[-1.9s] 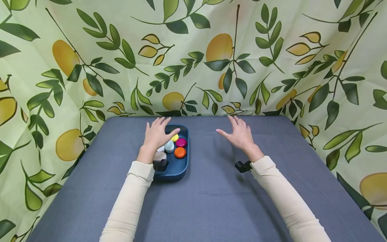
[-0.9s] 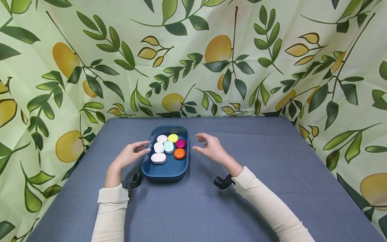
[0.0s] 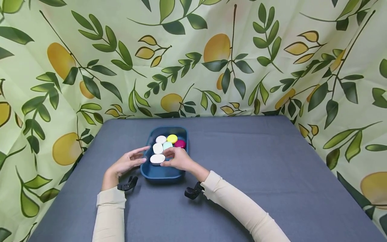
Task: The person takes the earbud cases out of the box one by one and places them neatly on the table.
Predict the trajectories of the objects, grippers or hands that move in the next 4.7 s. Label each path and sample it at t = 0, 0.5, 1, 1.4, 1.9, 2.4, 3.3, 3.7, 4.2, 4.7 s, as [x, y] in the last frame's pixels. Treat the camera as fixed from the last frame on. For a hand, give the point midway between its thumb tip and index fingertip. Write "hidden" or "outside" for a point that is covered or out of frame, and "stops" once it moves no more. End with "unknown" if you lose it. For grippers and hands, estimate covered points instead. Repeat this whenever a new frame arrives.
blue plastic box: [164, 155] [164, 155] [164, 155] [164, 155] [164, 155] [166, 156] [172, 157] stops
pinkish-white oval earbud case: [157, 159] [157, 159] [157, 159] [157, 160] [162, 158] [186, 143] [209, 143] stops
left hand: [147, 155] [147, 155] [147, 155] [147, 155] [147, 155] [148, 158] [153, 160] stops
right hand: [162, 160] [160, 160] [160, 160] [160, 161] [166, 159] [191, 144] [214, 144] [214, 142] [213, 136] [195, 142]

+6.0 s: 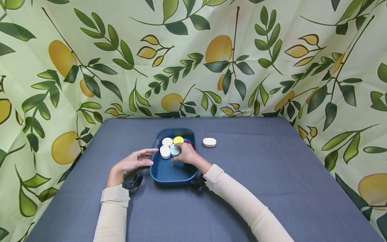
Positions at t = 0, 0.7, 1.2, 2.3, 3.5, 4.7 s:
light blue oval earbud case: [175, 150] [173, 156] [170, 164] [178, 158] [225, 143] [223, 142]
right hand: [173, 154] [173, 158] [173, 164] [182, 160] [230, 145] [228, 140]

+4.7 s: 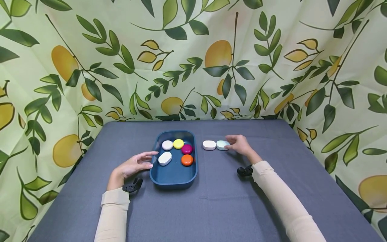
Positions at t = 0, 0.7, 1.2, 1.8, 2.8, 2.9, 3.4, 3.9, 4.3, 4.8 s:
white oval earbud case: [165, 158] [165, 158] [165, 158] [165, 158] [165, 167] [165, 167] [164, 167] [168, 166] [178, 164] [195, 157]
right hand: [227, 143] [204, 142] [179, 154] [169, 160] [168, 168] [168, 169] [167, 169] [171, 169] [181, 166] [199, 159]

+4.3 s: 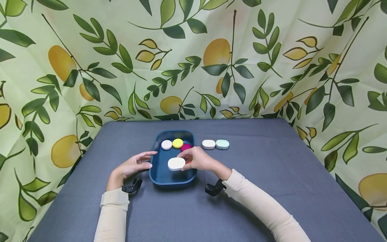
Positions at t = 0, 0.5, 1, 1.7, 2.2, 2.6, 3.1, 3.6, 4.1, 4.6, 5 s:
white oval earbud case: [177, 163] [194, 157] [220, 147] [238, 144] stops
right hand: [181, 166] [198, 159] [225, 149] [243, 146] [241, 145] [241, 144] [236, 139] [217, 140] [196, 140] [176, 139] [173, 140]

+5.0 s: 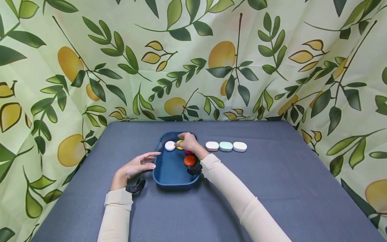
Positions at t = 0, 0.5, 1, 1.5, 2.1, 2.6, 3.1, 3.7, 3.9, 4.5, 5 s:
yellow round earbud case: [180, 145] [178, 148] [179, 149] [179, 148] [176, 144] [182, 145] [195, 150] [209, 155] [211, 156] stops
right hand: [177, 141] [178, 147] [180, 150] [180, 149] [176, 145] [183, 145] [197, 151] [210, 156] [213, 158] stops

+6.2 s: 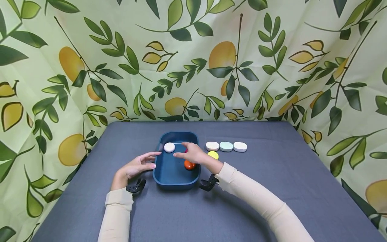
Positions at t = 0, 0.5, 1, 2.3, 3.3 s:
magenta round earbud case: hidden hidden [184, 152] [173, 163] [170, 163]
orange round earbud case: [190, 165] [190, 165] hidden hidden [176, 172]
right hand: [179, 150] [177, 156] [173, 162] [172, 171] [174, 172]

